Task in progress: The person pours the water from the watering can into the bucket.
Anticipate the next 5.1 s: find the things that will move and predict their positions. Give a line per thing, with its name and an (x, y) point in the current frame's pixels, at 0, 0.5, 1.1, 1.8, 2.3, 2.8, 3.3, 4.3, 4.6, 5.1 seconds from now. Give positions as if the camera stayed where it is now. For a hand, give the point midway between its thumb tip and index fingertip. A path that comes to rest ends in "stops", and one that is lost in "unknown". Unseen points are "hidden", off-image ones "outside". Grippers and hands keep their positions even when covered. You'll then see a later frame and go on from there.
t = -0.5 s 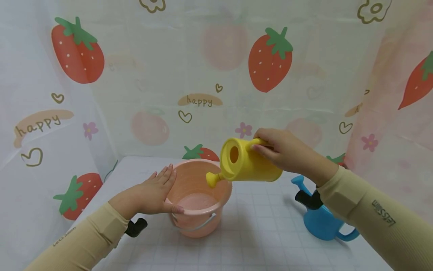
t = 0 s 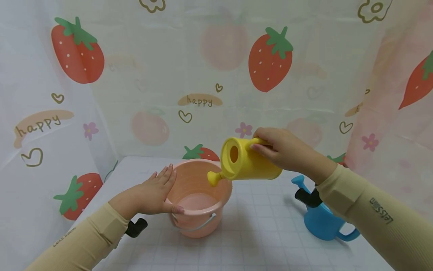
yellow watering can: (253, 160) (252, 161) (252, 162) (250, 164) (246, 165) (242, 166) stops
right hand: (248, 148) (246, 148) (243, 148) (239, 150) (236, 153) (234, 155) (233, 155) (234, 157) stops

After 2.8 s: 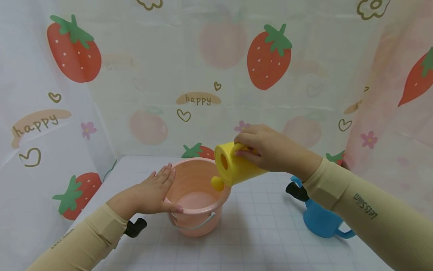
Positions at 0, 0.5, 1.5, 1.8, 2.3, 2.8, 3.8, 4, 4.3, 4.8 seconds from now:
yellow watering can: (241, 165) (239, 164) (236, 164) (236, 164) (238, 164) (241, 164) (251, 161) (255, 161) (259, 161) (265, 161)
right hand: (232, 154) (232, 154) (232, 156) (233, 156) (234, 156) (237, 154) (248, 151) (251, 151) (256, 150) (263, 150)

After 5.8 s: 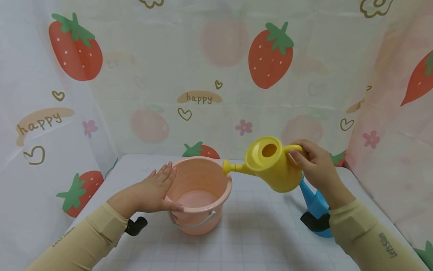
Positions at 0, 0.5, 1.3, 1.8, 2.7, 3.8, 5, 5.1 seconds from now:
yellow watering can: (275, 165) (275, 168) (285, 168) (280, 173) (264, 186) (261, 192) stops
right hand: (280, 149) (287, 151) (303, 155) (296, 164) (278, 183) (274, 189) (282, 183) (282, 182)

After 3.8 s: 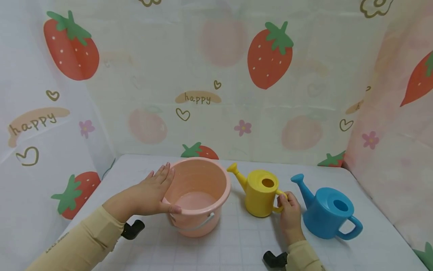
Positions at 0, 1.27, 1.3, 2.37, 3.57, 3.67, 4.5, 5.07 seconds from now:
right hand: (273, 191) (281, 184) (281, 183) (303, 169) (346, 185) (348, 188) (338, 211) (335, 217)

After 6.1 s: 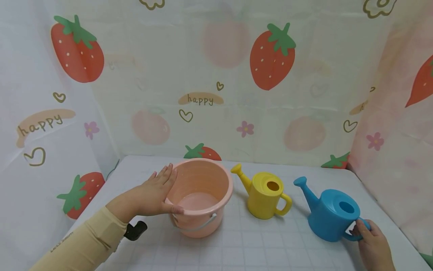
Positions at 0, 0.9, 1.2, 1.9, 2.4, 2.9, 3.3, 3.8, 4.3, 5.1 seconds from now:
blue watering can: (334, 215) (333, 214) (335, 212) (337, 201) (331, 188) (320, 177) (311, 175) (298, 170) (287, 166) (267, 170)
right hand: (344, 216) (347, 214) (350, 212) (351, 201) (345, 189) (335, 177) (327, 168) (316, 161) (305, 155) (283, 155)

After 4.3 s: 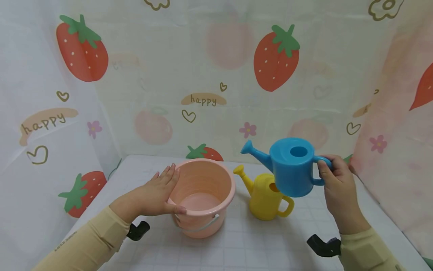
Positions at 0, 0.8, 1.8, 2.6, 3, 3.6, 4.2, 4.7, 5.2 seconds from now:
blue watering can: (293, 167) (274, 171) (268, 175) (268, 174) (267, 174) stops
right hand: (308, 157) (286, 157) (277, 158) (276, 156) stops

